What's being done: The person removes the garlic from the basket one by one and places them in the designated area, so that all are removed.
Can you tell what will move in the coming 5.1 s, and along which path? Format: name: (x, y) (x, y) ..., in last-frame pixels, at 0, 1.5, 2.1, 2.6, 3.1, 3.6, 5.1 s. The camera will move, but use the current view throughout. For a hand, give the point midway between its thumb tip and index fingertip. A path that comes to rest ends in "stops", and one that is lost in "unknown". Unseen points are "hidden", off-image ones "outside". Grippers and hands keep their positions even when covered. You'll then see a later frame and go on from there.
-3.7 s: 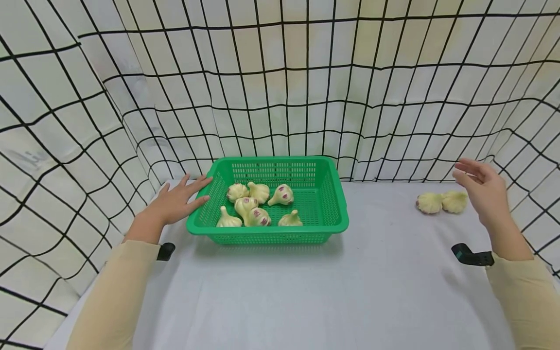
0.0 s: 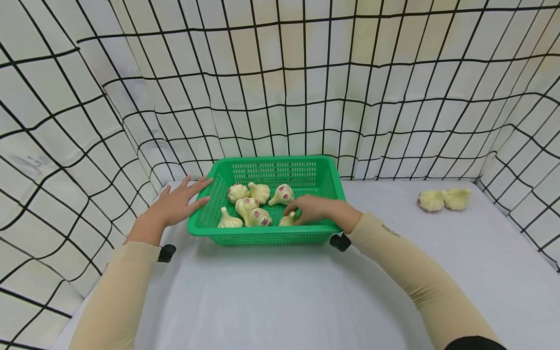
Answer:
white garlic bulb: (290, 221) (298, 209) (306, 207) (314, 201) (322, 193) (337, 190) (419, 171)
right hand: (278, 221) (285, 211) (293, 208) (300, 202) (309, 195) (324, 190) (406, 171)

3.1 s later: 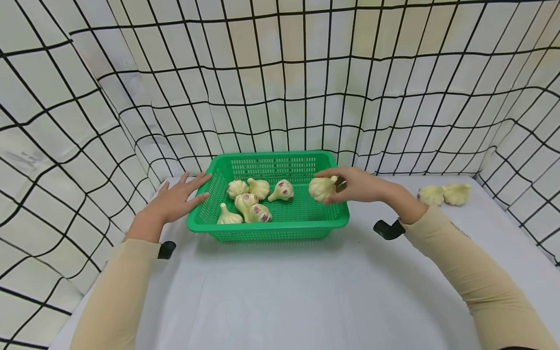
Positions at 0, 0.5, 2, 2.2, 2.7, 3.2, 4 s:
white garlic bulb: (322, 189) (338, 185) (420, 166) (428, 166) (444, 170) (462, 173) (488, 180)
right hand: (309, 190) (324, 186) (407, 166) (414, 166) (428, 167) (445, 167) (475, 174)

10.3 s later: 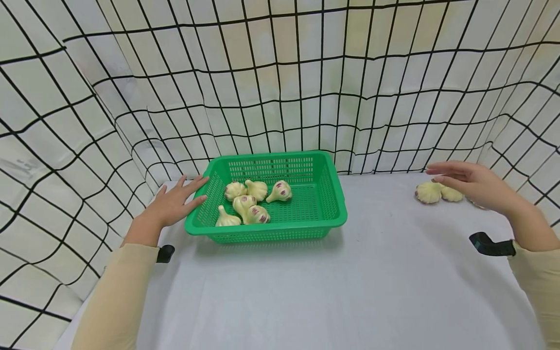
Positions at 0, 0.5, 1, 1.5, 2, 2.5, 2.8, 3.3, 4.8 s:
right hand: (419, 175) (389, 170) (360, 170) (335, 168) (310, 164) (290, 159) (281, 158) (270, 169) (270, 192)

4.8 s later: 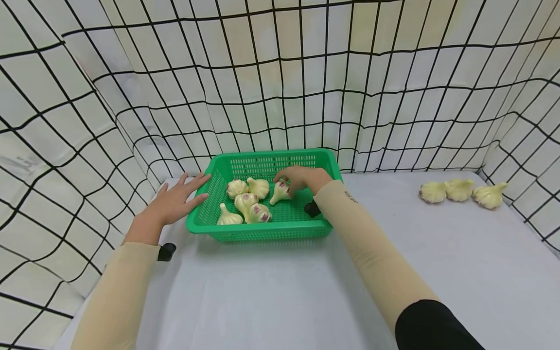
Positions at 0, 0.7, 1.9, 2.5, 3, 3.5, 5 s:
purple-marked white garlic bulb: (282, 191) (283, 189) (280, 182) (287, 173) (293, 170) (298, 173) (357, 176)
right hand: (272, 190) (273, 189) (271, 182) (278, 173) (284, 170) (290, 174) (349, 175)

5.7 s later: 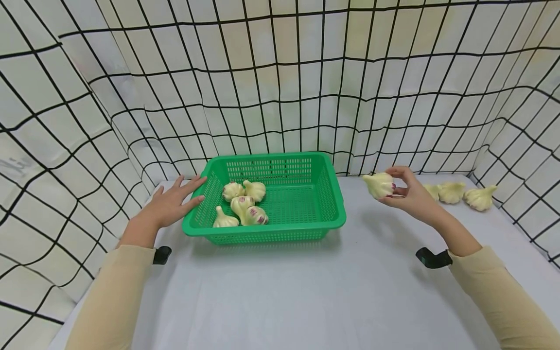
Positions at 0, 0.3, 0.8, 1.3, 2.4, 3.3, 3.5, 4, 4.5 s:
purple-marked white garlic bulb: (380, 186) (392, 191) (413, 196) (431, 199) (445, 212) (441, 214) stops
right hand: (372, 186) (380, 190) (398, 196) (417, 199) (435, 211) (431, 213) stops

